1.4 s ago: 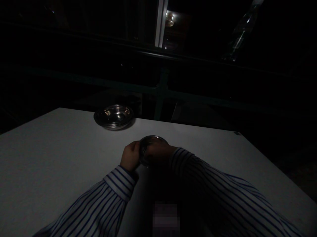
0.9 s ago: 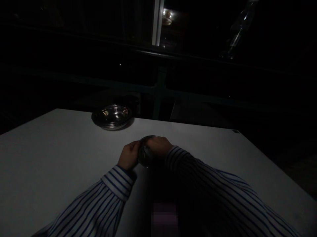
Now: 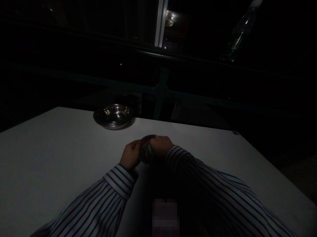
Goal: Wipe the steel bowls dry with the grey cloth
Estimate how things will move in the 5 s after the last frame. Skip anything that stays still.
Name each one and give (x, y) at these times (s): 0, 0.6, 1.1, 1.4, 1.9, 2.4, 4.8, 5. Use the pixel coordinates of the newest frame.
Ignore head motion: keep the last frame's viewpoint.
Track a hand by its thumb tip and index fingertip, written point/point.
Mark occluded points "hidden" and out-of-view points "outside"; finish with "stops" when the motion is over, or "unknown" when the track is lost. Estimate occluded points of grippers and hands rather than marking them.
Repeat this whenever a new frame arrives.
grey cloth: (150, 150) (147, 153) (145, 156) (145, 147) (146, 152) (146, 153) hidden (148, 153)
left hand: (143, 141)/(147, 141) (143, 141)/(146, 144) (139, 138)/(142, 141) (141, 141)/(142, 139) (139, 141)/(140, 138) (141, 142)/(142, 138) (143, 141)/(146, 138) (143, 141)/(146, 138)

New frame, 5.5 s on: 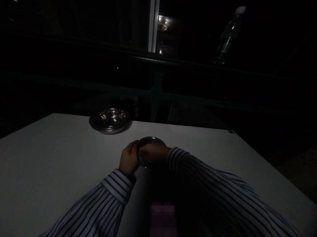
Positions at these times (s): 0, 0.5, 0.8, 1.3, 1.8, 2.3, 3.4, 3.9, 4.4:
grey cloth: (142, 157) (141, 150) (141, 152) (141, 156) (146, 154) (146, 153) (140, 155) (144, 154) hidden
right hand: (142, 157)/(139, 158) (144, 145)/(141, 145) (141, 151)/(138, 151) (146, 158)/(143, 159) (148, 156)/(146, 154) (147, 148)/(147, 149) (140, 155)/(139, 154) (145, 149)/(143, 149) unknown

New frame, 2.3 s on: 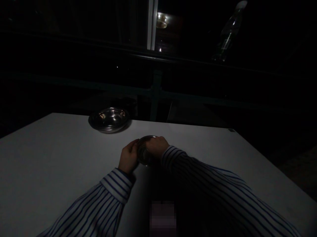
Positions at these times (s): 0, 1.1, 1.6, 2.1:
grey cloth: (146, 152) (139, 154) (144, 153) hidden
right hand: (147, 147)/(147, 148) (140, 154)/(139, 153) (144, 148)/(142, 149) unknown

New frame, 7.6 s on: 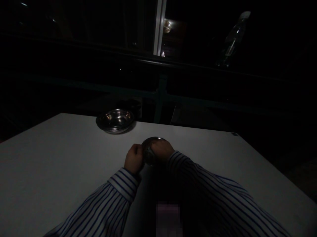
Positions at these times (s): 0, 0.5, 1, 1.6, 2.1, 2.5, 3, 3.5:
grey cloth: (151, 153) (148, 155) (147, 158) (152, 155) (147, 156) (148, 158) (146, 149) (144, 151)
right hand: (151, 151)/(149, 149) (149, 155)/(147, 155) (149, 163)/(145, 163) (152, 155)/(153, 153) (148, 156)/(145, 155) (151, 162)/(148, 161) (149, 145)/(147, 143) (145, 148)/(143, 146)

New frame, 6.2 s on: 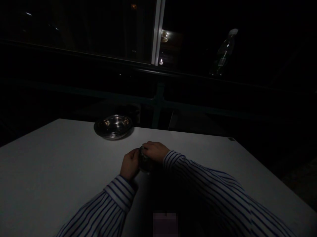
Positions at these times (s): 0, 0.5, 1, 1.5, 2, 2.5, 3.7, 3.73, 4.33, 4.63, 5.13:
grey cloth: (145, 156) (144, 160) (167, 161) (170, 167) (158, 176) hidden (158, 175) (162, 174) (152, 178) (164, 175) (148, 176)
left hand: (141, 149)/(145, 150) (139, 150)/(143, 151) (140, 150)/(144, 151) (138, 155)/(140, 155) (140, 158)/(141, 154) (137, 156)/(141, 153) (139, 155)/(141, 152) (139, 155)/(141, 152) (140, 154)/(142, 153) (140, 154)/(142, 152) (140, 154)/(140, 155)
right hand: (148, 154)/(146, 153) (146, 168)/(144, 168) (167, 165)/(160, 162) (167, 178)/(162, 172) (154, 186)/(151, 175) unknown

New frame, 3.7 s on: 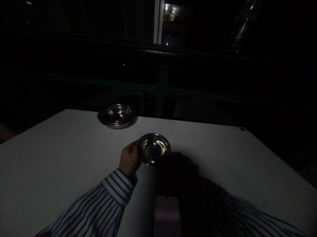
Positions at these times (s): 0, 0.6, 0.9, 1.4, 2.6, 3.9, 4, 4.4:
grey cloth: (163, 162) (153, 165) (165, 163) (149, 163) (158, 166) (159, 168) (168, 166) (160, 167)
right hand: (156, 167)/(153, 163) (152, 169)/(150, 166) (160, 168)/(157, 163) (146, 170)/(145, 166) (157, 174)/(154, 165) (160, 173)/(157, 165) (161, 172)/(159, 164) (159, 177)/(153, 171)

